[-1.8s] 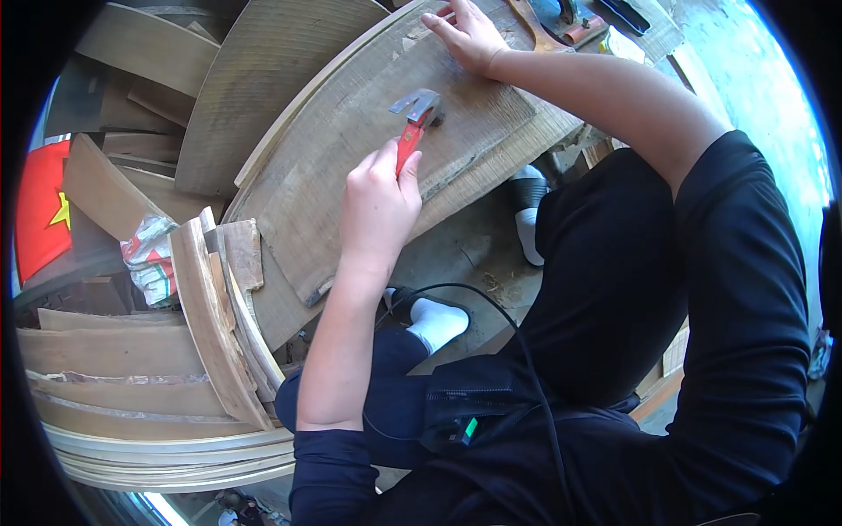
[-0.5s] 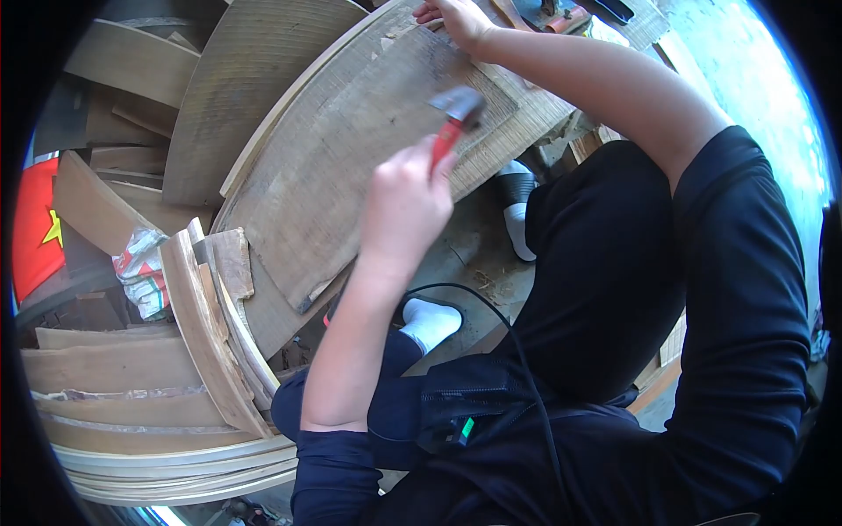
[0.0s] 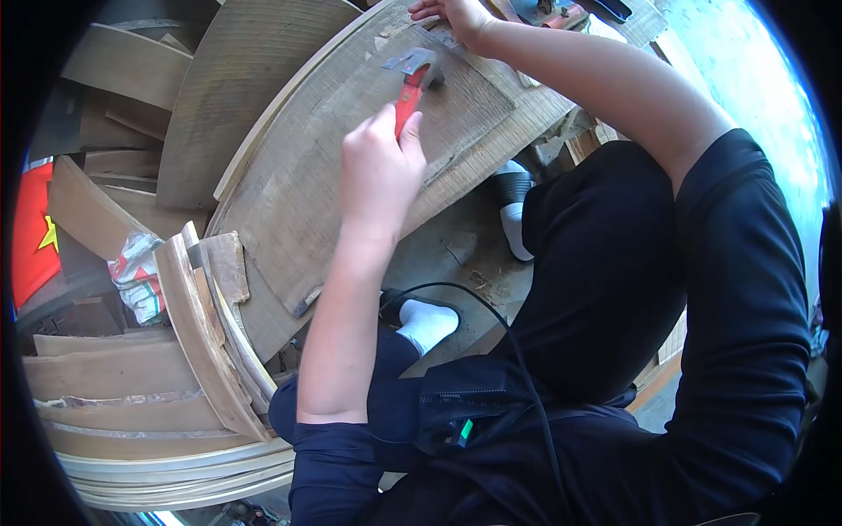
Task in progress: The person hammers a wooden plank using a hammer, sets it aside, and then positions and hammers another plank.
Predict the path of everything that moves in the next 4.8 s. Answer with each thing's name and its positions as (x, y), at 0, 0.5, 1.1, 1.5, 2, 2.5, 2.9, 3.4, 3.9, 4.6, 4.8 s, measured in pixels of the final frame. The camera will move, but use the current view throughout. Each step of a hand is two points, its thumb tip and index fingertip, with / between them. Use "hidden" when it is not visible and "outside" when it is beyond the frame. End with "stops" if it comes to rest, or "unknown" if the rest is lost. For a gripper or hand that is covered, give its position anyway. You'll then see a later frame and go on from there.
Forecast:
red and black claw hammer: (399, 129) (369, 70) (423, 121) (431, 193) (364, 212) (307, 151) (306, 181) (332, 286) (227, 304) (294, 309) (298, 304)
grey-brown rough-edged wooden plank: (362, 158) (362, 158) (362, 158) (362, 158) (362, 158) (362, 158) (362, 158) (362, 158) (362, 158) (332, 172) (336, 175)
left hand: (416, 116)/(404, 117) (387, 58)/(374, 71) (443, 102)/(430, 99) (472, 165)/(461, 146) (384, 195)/(371, 178) (323, 133)/(315, 145) (322, 166)/(312, 168) (348, 277)/(334, 268) (221, 296)/(231, 288) (244, 279)/(258, 267) (241, 278)/(258, 269)
right hand: outside outside outside outside outside outside outside outside (377, 97)/(354, 60) (380, 78)/(409, 27) (390, 84)/(410, 28)

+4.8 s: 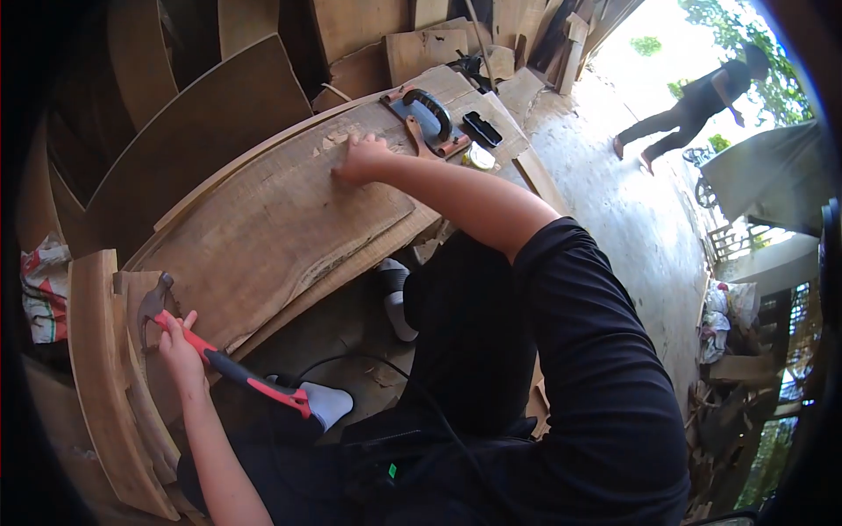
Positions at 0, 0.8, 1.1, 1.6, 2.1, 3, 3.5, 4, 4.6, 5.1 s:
red and black claw hammer: (214, 358) (217, 343) (235, 356) (235, 360) (233, 361) (233, 362) (242, 364) stops
grey-brown rough-edged wooden plank: (279, 237) (311, 167) (215, 237) (302, 180) (707, 174) (593, 359) (562, 344) hidden hidden hidden
left hand: (166, 315)/(180, 315) (173, 302)/(188, 303) (196, 302)/(211, 312) (201, 316)/(211, 320) (197, 307)/(210, 314) (204, 317)/(203, 316) (215, 319)/(214, 320) (156, 330)/(144, 319) (128, 391)/(97, 362) (114, 391)/(96, 364)
right hand: (330, 177)/(351, 138) outside unknown

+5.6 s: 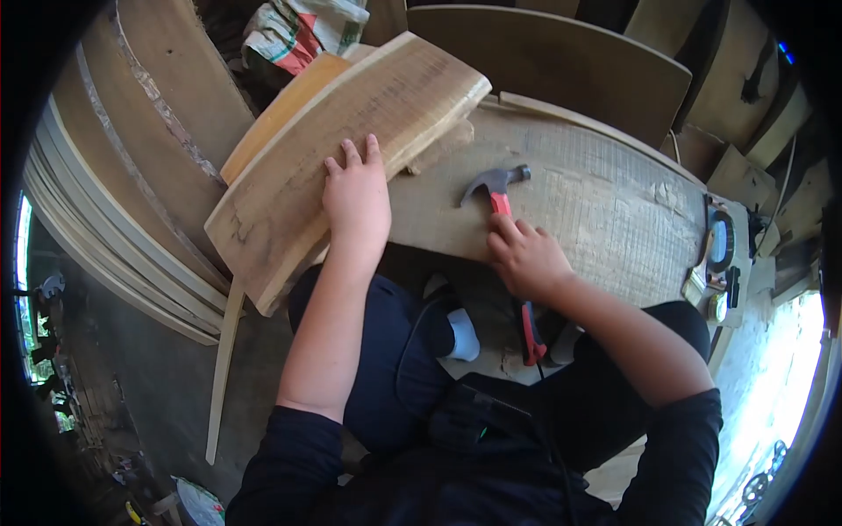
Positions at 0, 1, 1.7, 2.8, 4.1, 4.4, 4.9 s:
red and black claw hammer: (512, 256) (726, 202) (725, 240) (712, 258) (704, 269) (704, 264) (696, 252)
brown plank with pale edges and dark squiggle: (342, 160) (470, 176) (591, 223) (612, 223) (603, 217) stops
left hand: (367, 175)/(367, 140) (517, 231)/(552, 199) (630, 283)/(651, 270) (501, 196)/(496, 163) (495, 198)/(482, 166) (500, 203)/(479, 168) (496, 257)/(470, 173)
right hand: (502, 262)/(500, 245) (724, 192)/(726, 172) (727, 211)/(723, 197) (706, 232)/(707, 247) (702, 238)/(702, 241) (703, 235)/(706, 235) (704, 218)/(707, 215)

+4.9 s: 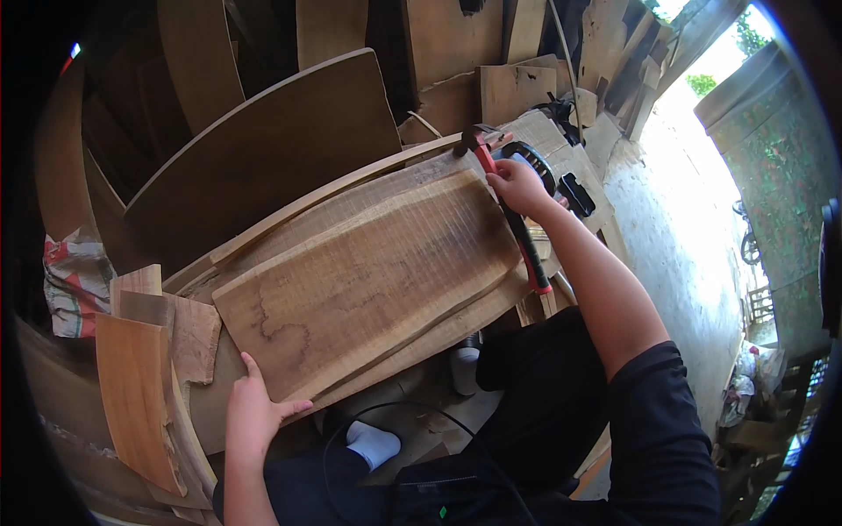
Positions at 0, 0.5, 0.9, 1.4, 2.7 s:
red and black claw hammer: (508, 208) (522, 209) (525, 208) (525, 207) (526, 196)
brown plank with pale edges and dark squiggle: (368, 283) (373, 285) (369, 287) (368, 291) (283, 383)
left hand: (307, 408)/(236, 355) (302, 405)/(236, 349) (304, 410)/(243, 363) (306, 412)/(244, 367) outside/(392, 494)
right hand: (486, 176)/(490, 167) (511, 179)/(518, 172) (520, 189)/(526, 185) (509, 204)/(522, 194) (540, 179)/(545, 154)

